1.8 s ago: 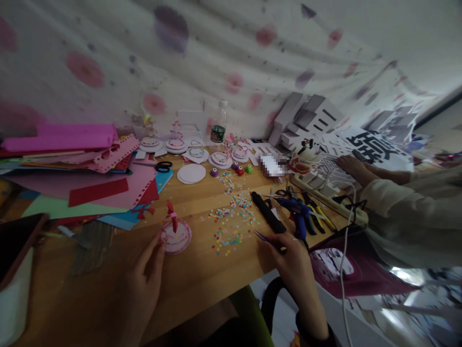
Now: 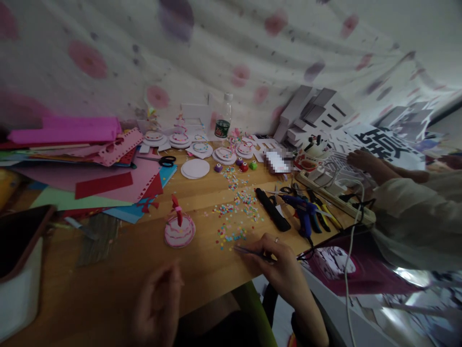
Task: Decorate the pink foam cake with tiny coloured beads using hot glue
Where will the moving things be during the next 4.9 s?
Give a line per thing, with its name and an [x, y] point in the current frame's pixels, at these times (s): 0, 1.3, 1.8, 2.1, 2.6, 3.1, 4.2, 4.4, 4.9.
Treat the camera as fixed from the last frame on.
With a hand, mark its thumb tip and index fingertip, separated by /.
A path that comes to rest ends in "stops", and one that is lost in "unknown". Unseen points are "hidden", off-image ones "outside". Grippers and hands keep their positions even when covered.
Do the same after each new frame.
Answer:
blue tweezers: [253, 254] [259, 247] [259, 248] [258, 248] [261, 246] [258, 261] [247, 255] stops
right hand: [247, 251]/[246, 256] [258, 249]/[257, 251] [259, 249]/[258, 253] [261, 248]/[257, 252] [264, 248]/[260, 249] [255, 256]/[251, 263] [246, 254]/[242, 257] stops

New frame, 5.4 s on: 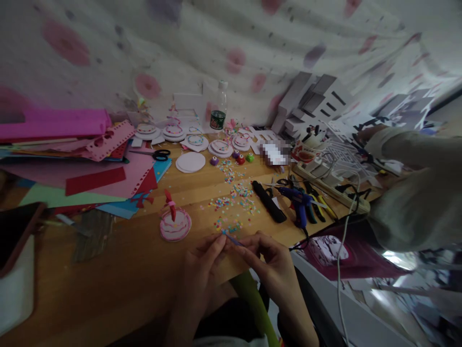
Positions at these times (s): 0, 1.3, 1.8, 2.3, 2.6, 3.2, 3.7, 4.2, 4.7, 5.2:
blue tweezers: [238, 244] [203, 231] [200, 230] [199, 229] [199, 229] [199, 229] [199, 230] [220, 227] [252, 224] [281, 237]
left hand: [224, 238]/[222, 237] [177, 251]/[181, 245] [171, 247]/[173, 242] [173, 243]/[176, 240] [174, 242]/[176, 240] [173, 241]/[176, 239] [173, 241]/[176, 240] [178, 247]/[179, 244] [227, 238]/[237, 230] [245, 234]/[245, 236]
right hand: [238, 246]/[237, 247] [203, 233]/[203, 237] [198, 231]/[198, 233] [197, 232]/[197, 233] [196, 230]/[195, 231] [197, 229]/[197, 232] [198, 231]/[198, 232] [218, 229]/[218, 228] [253, 229]/[252, 228] [284, 240]/[278, 240]

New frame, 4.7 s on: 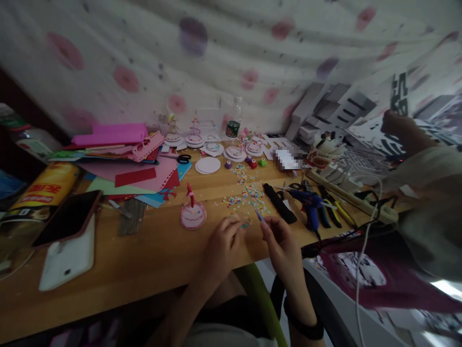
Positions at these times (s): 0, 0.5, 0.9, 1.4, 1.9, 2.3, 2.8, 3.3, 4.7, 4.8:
blue tweezers: [261, 218] [288, 232] [300, 237] [277, 229] [252, 223] [225, 222] [218, 221] stops
left hand: [237, 230]/[247, 224] [255, 230]/[255, 232] [246, 243]/[250, 243] [208, 242]/[211, 241] [189, 235]/[178, 236] [193, 224]/[177, 204] [190, 221]/[183, 205] [191, 221]/[188, 207] stops
right hand: [261, 222]/[261, 222] [291, 234]/[286, 236] [289, 235]/[287, 233] [275, 233]/[270, 226] [249, 226]/[251, 228] [224, 221]/[218, 224] [217, 221]/[213, 224] stops

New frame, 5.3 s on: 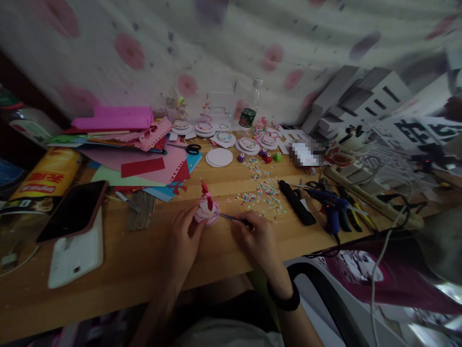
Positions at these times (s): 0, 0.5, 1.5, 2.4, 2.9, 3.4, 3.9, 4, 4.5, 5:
blue tweezers: [234, 219] [231, 226] [234, 218] [228, 230] [301, 268] [275, 232] [245, 256] [237, 253] [238, 257] [246, 274]
left hand: [203, 218]/[201, 207] [203, 219]/[201, 206] [204, 218]/[200, 208] [203, 219]/[200, 208] [203, 219]/[201, 207] [195, 230]/[191, 216] [220, 247]/[226, 235] [216, 249]/[226, 236] [228, 254]/[228, 239] [208, 247]/[212, 255]
right hand: [236, 220]/[230, 221] [233, 227]/[228, 228] [234, 220]/[232, 222] [226, 231]/[225, 233] [300, 264]/[294, 263] [280, 239]/[273, 237] [253, 254]/[237, 259] [249, 259]/[236, 259] [248, 270]/[238, 265] [265, 280]/[253, 280]

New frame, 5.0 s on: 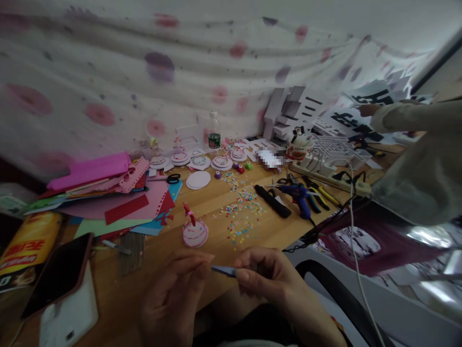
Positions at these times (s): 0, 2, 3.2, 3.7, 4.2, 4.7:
blue tweezers: [225, 271] [286, 252] [334, 292] [442, 328] outside [278, 229]
left hand: [189, 258]/[194, 263] [220, 264]/[211, 263] [248, 279]/[236, 278] [236, 285]/[234, 274] [307, 280]/[309, 293] [165, 257]/[165, 262]
right hand: [236, 268]/[234, 276] [299, 258]/[291, 269] [329, 308]/[313, 294] [449, 331]/[398, 323] outside [276, 234]/[278, 234]

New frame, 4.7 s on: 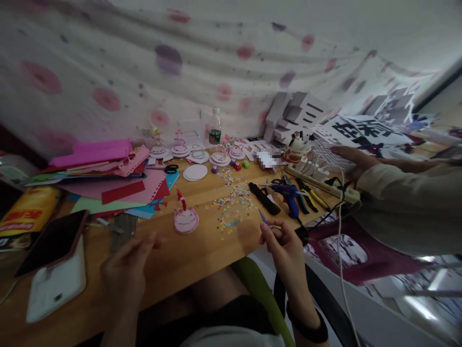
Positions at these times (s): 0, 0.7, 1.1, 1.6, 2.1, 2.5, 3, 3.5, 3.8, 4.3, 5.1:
pink foam cake with red topper: [186, 220] [188, 217] [188, 218] [189, 221] [192, 224] [192, 223] [189, 224] [186, 229] [188, 233] stops
blue tweezers: [264, 221] [211, 222] [208, 220] [210, 220] [208, 221] [206, 221] [202, 221] [200, 223] stops
left hand: [155, 234]/[154, 240] [184, 220]/[178, 219] [190, 223]/[178, 208] [195, 221]/[187, 209] [196, 222]/[189, 215] [196, 222]/[190, 214] [194, 222]/[186, 208] [189, 226]/[182, 217] [190, 228]/[183, 220] stops
right hand: [261, 224]/[264, 226] [208, 221]/[211, 229] [208, 219]/[208, 226] [209, 220]/[206, 225] [205, 221]/[203, 226] [205, 221]/[203, 227] [204, 220]/[203, 228] [198, 222]/[200, 231] stops

